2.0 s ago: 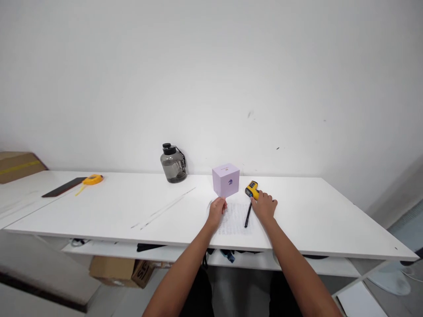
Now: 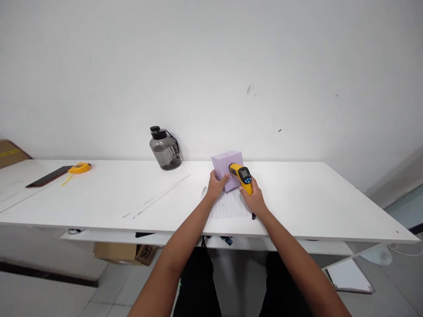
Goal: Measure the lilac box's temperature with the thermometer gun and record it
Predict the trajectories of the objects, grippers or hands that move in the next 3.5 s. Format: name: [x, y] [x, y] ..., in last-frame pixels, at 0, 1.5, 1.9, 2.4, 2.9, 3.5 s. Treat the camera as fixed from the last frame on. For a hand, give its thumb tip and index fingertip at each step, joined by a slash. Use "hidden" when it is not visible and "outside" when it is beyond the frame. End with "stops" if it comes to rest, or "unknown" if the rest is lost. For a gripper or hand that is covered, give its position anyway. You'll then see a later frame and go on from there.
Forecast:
yellow thermometer gun: [243, 175] [243, 176] [244, 176] [244, 176] [245, 176] [271, 171]
right hand: [240, 187]/[244, 174] [240, 186]/[244, 173] [240, 186]/[244, 173] [241, 187]/[243, 174] [241, 187]/[250, 172] [267, 179]/[275, 167]

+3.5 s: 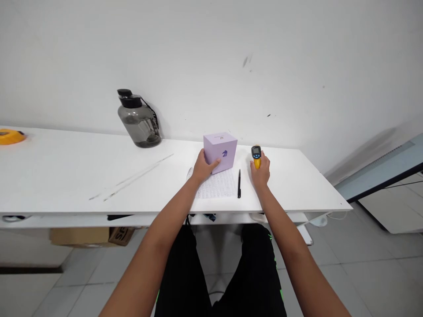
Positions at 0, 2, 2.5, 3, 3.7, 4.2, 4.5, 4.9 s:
lilac box: [220, 152] [214, 148] [211, 146] stops
yellow thermometer gun: [256, 155] [265, 158] stops
black pen: [239, 184] [239, 184] [239, 184] [239, 184] [239, 184] [229, 186] [220, 182] [220, 202]
left hand: [220, 160]/[210, 151] [218, 158]/[194, 142] [214, 155]/[188, 138] [213, 155]/[189, 139] [224, 165]/[223, 166] [221, 165]/[220, 166] [224, 170]/[222, 168] [224, 172]/[222, 167]
right hand: [252, 162]/[260, 152] [250, 170]/[258, 162] [248, 169]/[269, 160] [254, 168]/[274, 157] [237, 174]/[236, 169] [238, 179]/[234, 179] [238, 181]/[233, 176] [231, 194]/[235, 194]

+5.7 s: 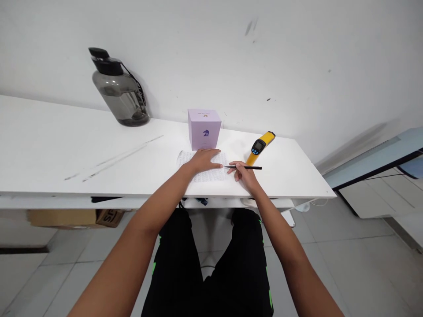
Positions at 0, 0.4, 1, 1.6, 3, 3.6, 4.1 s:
black pen: [243, 167] [249, 170] [246, 169] [246, 170] [247, 169] [247, 168] [228, 173]
left hand: [223, 166]/[220, 151] [223, 166]/[221, 153] [223, 167]/[220, 155] [223, 167]/[221, 155] [223, 166]/[221, 155] [222, 162]/[220, 154] [202, 139]/[186, 125]
right hand: [235, 163]/[229, 165] [238, 159]/[232, 172] [231, 168]/[230, 177] [231, 167]/[231, 176] [232, 167]/[231, 176] [233, 167]/[233, 177] [232, 168]/[231, 158]

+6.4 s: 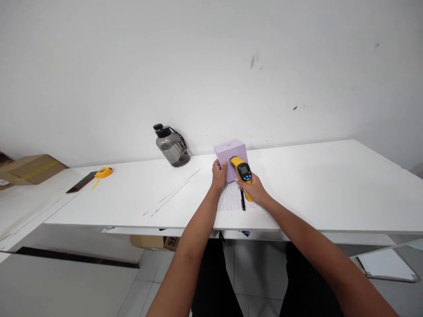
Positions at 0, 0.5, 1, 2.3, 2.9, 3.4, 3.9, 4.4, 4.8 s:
yellow thermometer gun: [242, 170] [243, 170] [242, 170] [255, 161] [263, 161] [264, 160] [262, 160] stops
right hand: [234, 180]/[239, 179] [234, 180]/[239, 178] [235, 179]/[240, 179] [246, 169]/[253, 170] [252, 165]/[258, 168] [252, 164]/[257, 167] [251, 165]/[257, 166] stops

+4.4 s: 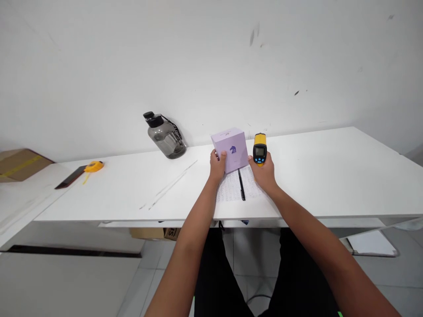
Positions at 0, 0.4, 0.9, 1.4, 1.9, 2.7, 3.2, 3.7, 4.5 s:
lilac box: [230, 150] [231, 149] [219, 146] stops
yellow thermometer gun: [260, 150] [261, 149] [264, 146] [261, 149] [262, 150] [252, 154] [248, 158] [249, 155] [247, 154]
black pen: [241, 185] [241, 185] [241, 185] [241, 185] [241, 185] [238, 185] [239, 180] [238, 173] [244, 176]
left hand: [224, 150]/[219, 148] [224, 150]/[220, 149] [223, 150]/[207, 149] [219, 150]/[204, 147] [243, 166]/[234, 174] [239, 171]/[236, 177] [240, 162]/[236, 172] [239, 154]/[235, 167] [246, 159]/[243, 168]
right hand: [249, 156]/[256, 156] [250, 156]/[258, 153] [255, 157]/[262, 149] [253, 160]/[265, 148] [256, 159]/[271, 144] [250, 164]/[257, 152] [248, 165]/[252, 155] [246, 162]/[242, 156] [247, 164]/[241, 159]

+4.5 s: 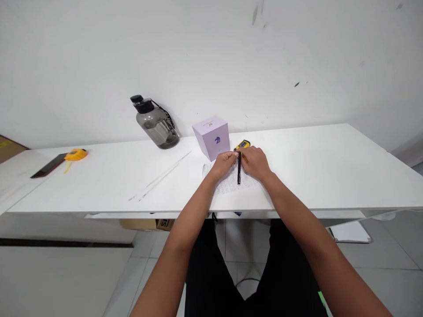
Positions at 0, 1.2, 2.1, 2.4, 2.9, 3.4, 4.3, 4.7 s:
yellow thermometer gun: [243, 146] [247, 153] [247, 154] [247, 154] [246, 154] [246, 153] [259, 157] [259, 157]
black pen: [239, 167] [274, 164] [271, 166] [271, 165] [270, 165] [268, 163] [258, 175] [261, 174]
white paper record sheet: [231, 180] [231, 180] [231, 180] [231, 180] [231, 180] [231, 180] [251, 208] [243, 195]
left hand: [241, 151]/[238, 160] [241, 159]/[240, 145] [240, 159]/[236, 143] [240, 160]/[237, 145] [241, 160]/[238, 145] [240, 160]/[237, 144] [231, 213]/[237, 202] unknown
right hand: [242, 157]/[236, 152] [252, 167]/[264, 176] [252, 171]/[267, 177] [253, 172]/[267, 177] [252, 172]/[267, 176] [252, 173]/[266, 176] [258, 166]/[254, 159] [261, 164]/[257, 158]

